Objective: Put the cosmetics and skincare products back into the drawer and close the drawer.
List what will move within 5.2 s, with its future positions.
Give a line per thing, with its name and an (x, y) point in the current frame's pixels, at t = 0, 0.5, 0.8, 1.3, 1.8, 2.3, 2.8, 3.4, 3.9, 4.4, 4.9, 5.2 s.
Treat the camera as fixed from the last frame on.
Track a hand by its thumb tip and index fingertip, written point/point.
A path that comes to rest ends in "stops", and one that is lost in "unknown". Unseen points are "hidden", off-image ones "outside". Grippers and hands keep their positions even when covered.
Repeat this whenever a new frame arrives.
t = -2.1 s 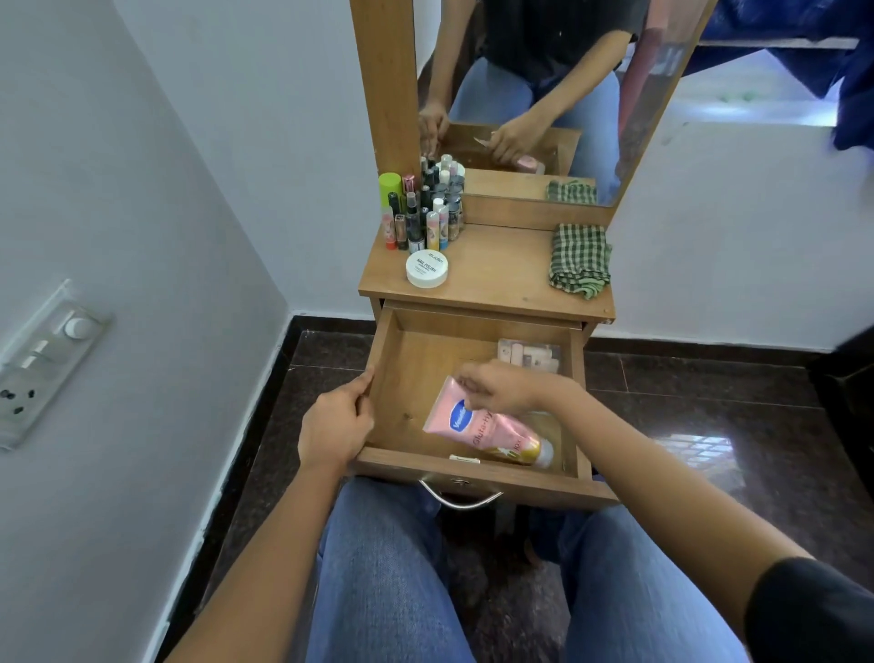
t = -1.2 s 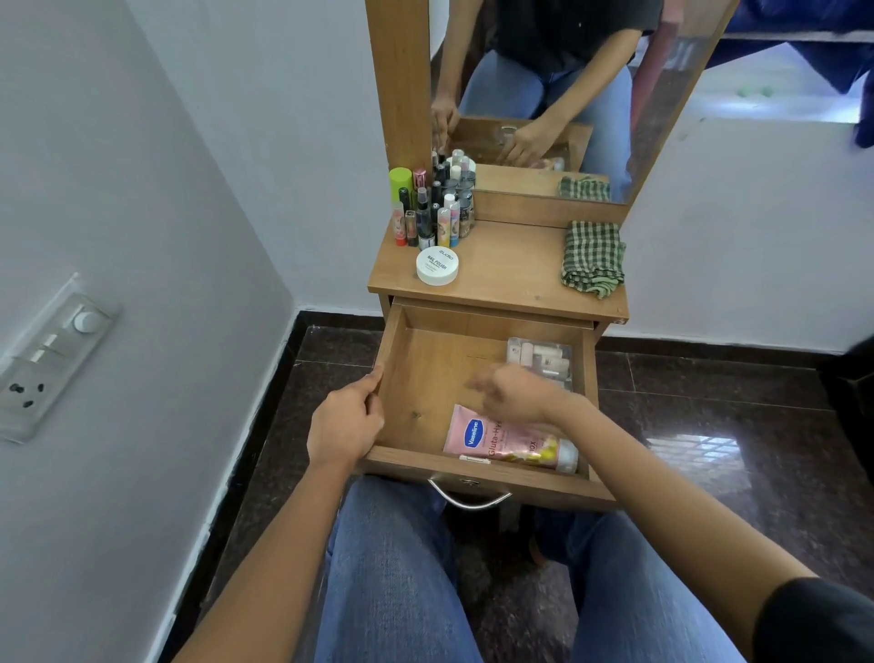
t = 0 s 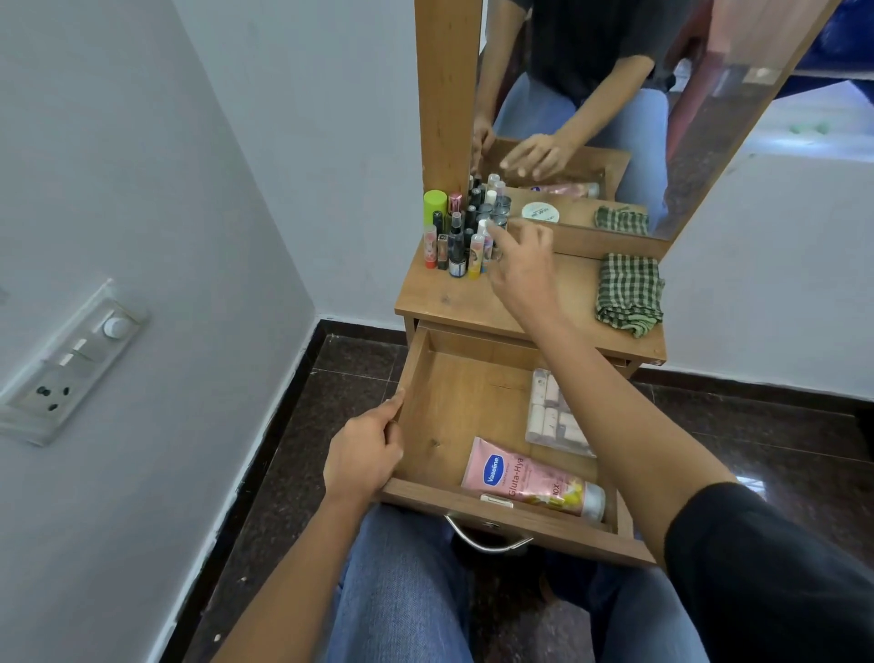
round white cream jar: (509, 286) (524, 281) (534, 278) stops
yellow lip balm with pink cap: (475, 256) (483, 248) (452, 397) (421, 463) (398, 457) stops
blue lip balm with lilac cap: (488, 246) (488, 246) (488, 246) (488, 246) (488, 246) (488, 246) (490, 246) (439, 446) (424, 464) (410, 460) stops
left hand: (389, 421)/(403, 383) (382, 415)/(389, 383) (376, 412)/(380, 382) (373, 408)/(374, 380) (377, 406)/(377, 378) (384, 407)/(372, 383) (381, 410)/(377, 387) stops
right hand: (499, 260)/(494, 229) (483, 261)/(486, 251) (456, 398)/(448, 395) (437, 470)/(418, 468) (411, 468)/(403, 454) (496, 261)/(495, 231) (496, 254)/(489, 241) (446, 444)/(431, 434) (436, 473)/(421, 465) (430, 464)/(410, 454) (475, 276)/(471, 253) (432, 231)/(430, 210)

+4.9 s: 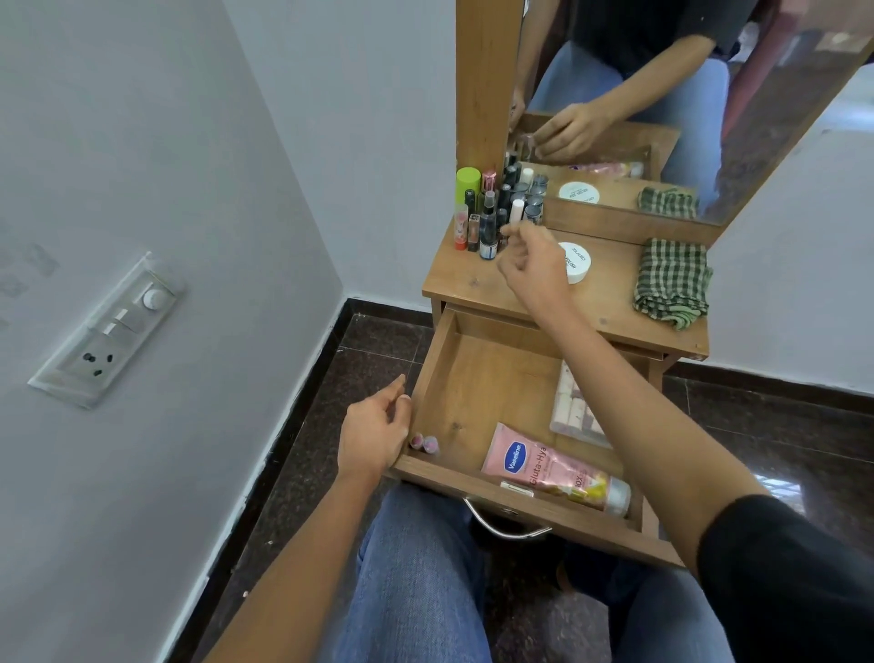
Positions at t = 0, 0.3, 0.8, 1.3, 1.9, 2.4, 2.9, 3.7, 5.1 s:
red lip balm with pink cap: (460, 230) (460, 230) (458, 230) (456, 268) (460, 451) (445, 448) stops
brown lipstick: (474, 232) (474, 232) (474, 232) (474, 232) (474, 232) (474, 232) (474, 232) (465, 370) (456, 457)
right hand: (506, 260)/(503, 235) (463, 212)/(462, 189) (473, 213)/(461, 201) (469, 261)/(455, 254) (475, 459)/(456, 448) (457, 459)/(443, 447) (480, 244)/(487, 204) (464, 372)/(466, 366) (476, 421)/(460, 410)

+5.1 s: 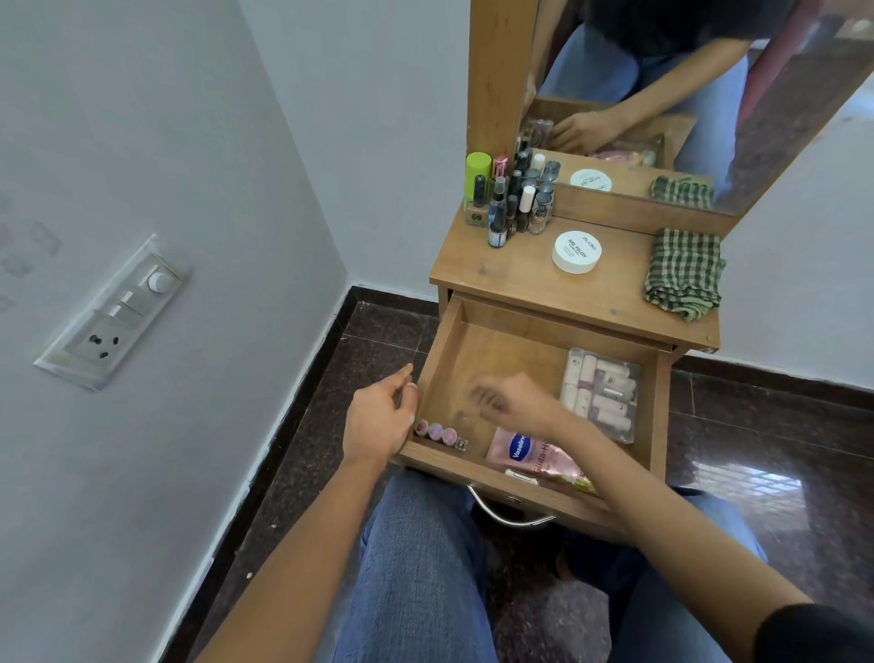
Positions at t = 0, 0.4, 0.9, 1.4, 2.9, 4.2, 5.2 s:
black nail polish bottle with pale label: (497, 226) (497, 226) (497, 227) (533, 235) stops
dark nail polish with black cap: (511, 217) (511, 217) (511, 217) (511, 217) (475, 329) (466, 318) (466, 318)
dark nail polish with white cap: (526, 208) (526, 208) (526, 208) (526, 208) (526, 208) (528, 195) (487, 329)
right hand: (482, 409)/(466, 398) (519, 226)/(513, 185) (507, 216)/(503, 212) (547, 217)/(550, 214) (476, 329)/(481, 326) (533, 197)/(540, 176) (488, 328)/(486, 318)

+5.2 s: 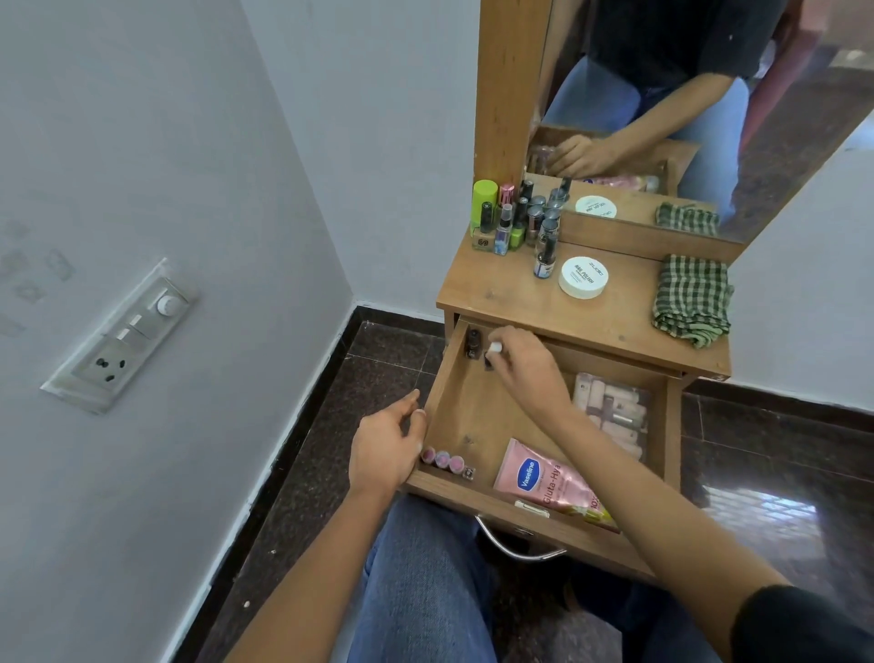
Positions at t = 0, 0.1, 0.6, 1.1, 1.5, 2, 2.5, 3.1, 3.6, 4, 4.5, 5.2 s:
small glass bottle with black cap: hidden hidden hidden hidden hidden hidden (535, 227) (507, 353) (507, 359) (499, 348) stops
right hand: (494, 353)/(492, 343) (495, 361)/(492, 352) (491, 371)/(495, 358) (487, 366)/(493, 356) (499, 383)/(502, 367) (552, 209)/(555, 219) (545, 220)/(559, 207) (500, 356)/(505, 342) (503, 374)/(511, 359) (496, 364)/(504, 359) (511, 376)/(513, 366) (570, 225)/(550, 204)

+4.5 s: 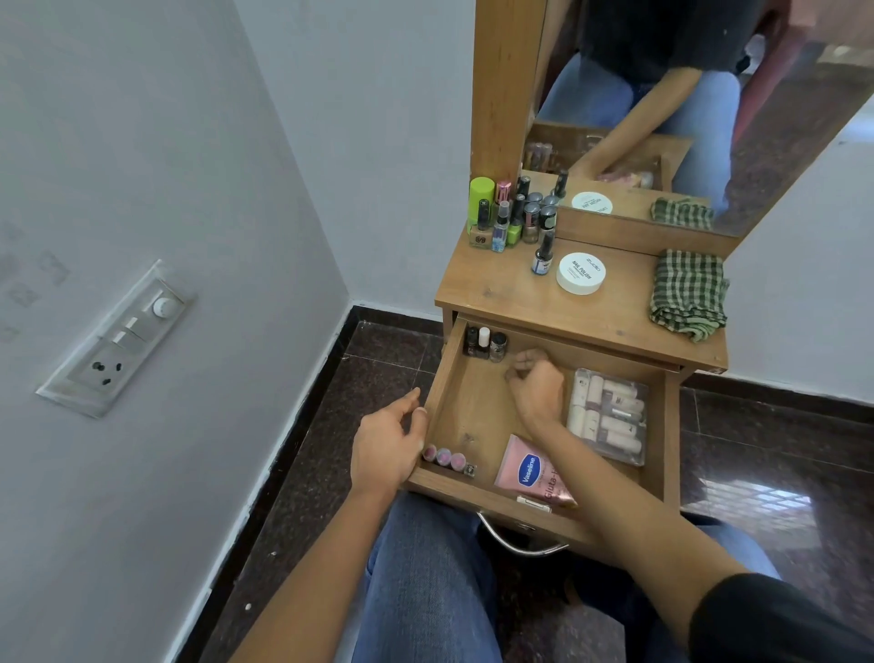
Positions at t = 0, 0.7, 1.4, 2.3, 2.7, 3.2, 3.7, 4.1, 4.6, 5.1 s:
small glass bottle with black cap: (530, 224) (530, 224) (530, 224) (539, 220) (549, 194) (527, 346) (515, 354) (513, 350) stops
right hand: (511, 373)/(513, 363) (568, 221)/(547, 201) (541, 224)/(536, 201) (547, 223)/(544, 206) (564, 190)/(559, 167) (530, 352)/(529, 337) (514, 369)/(522, 346) (517, 366)/(523, 352) (518, 365)/(517, 353) (570, 241)/(546, 213)

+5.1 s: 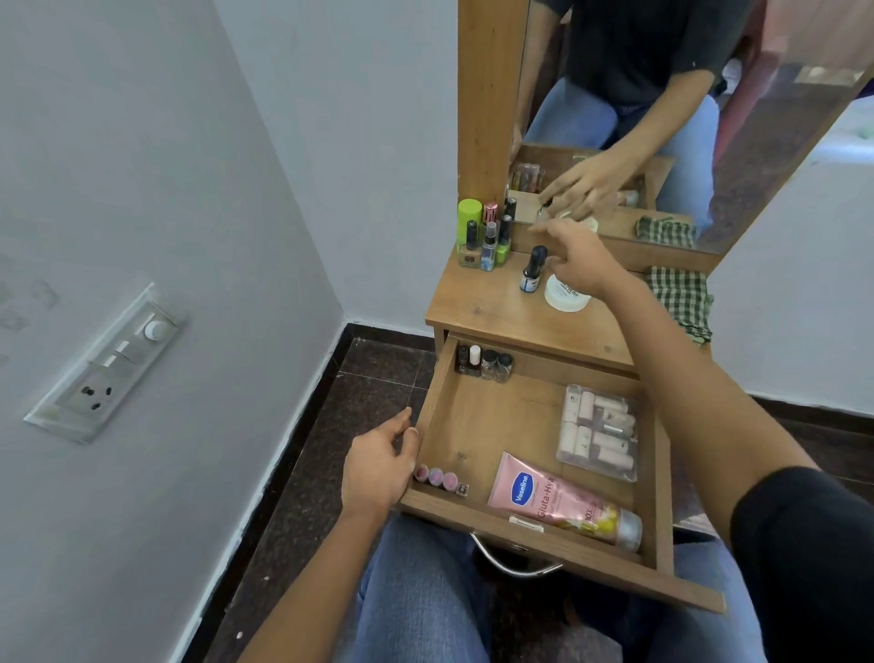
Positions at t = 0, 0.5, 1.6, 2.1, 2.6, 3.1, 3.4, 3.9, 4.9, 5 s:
pale green bottle with black cap: (539, 257) (571, 229) (514, 382) (470, 379) (460, 369) stops
lime green nail polish with black cap: (503, 247) (503, 247) (503, 247) (503, 247) (503, 247) (503, 247) (503, 247) (505, 247) (488, 389) (488, 390)
left hand: (409, 425)/(408, 404) (409, 425)/(408, 404) (431, 428)/(427, 396) (430, 426)/(416, 391) (431, 426)/(416, 391) (434, 427)/(417, 385) (431, 424)/(412, 390) (431, 424)/(414, 389) (429, 425)/(420, 393) (429, 426)/(421, 393)
right hand: (558, 260)/(534, 232) (584, 231)/(580, 214) (520, 404)/(522, 385) (473, 403)/(477, 390) (457, 384)/(462, 380) (508, 376)/(508, 363) (530, 247)/(523, 233) (515, 229)/(512, 221) (491, 383)/(498, 373) (492, 393)/(498, 375)

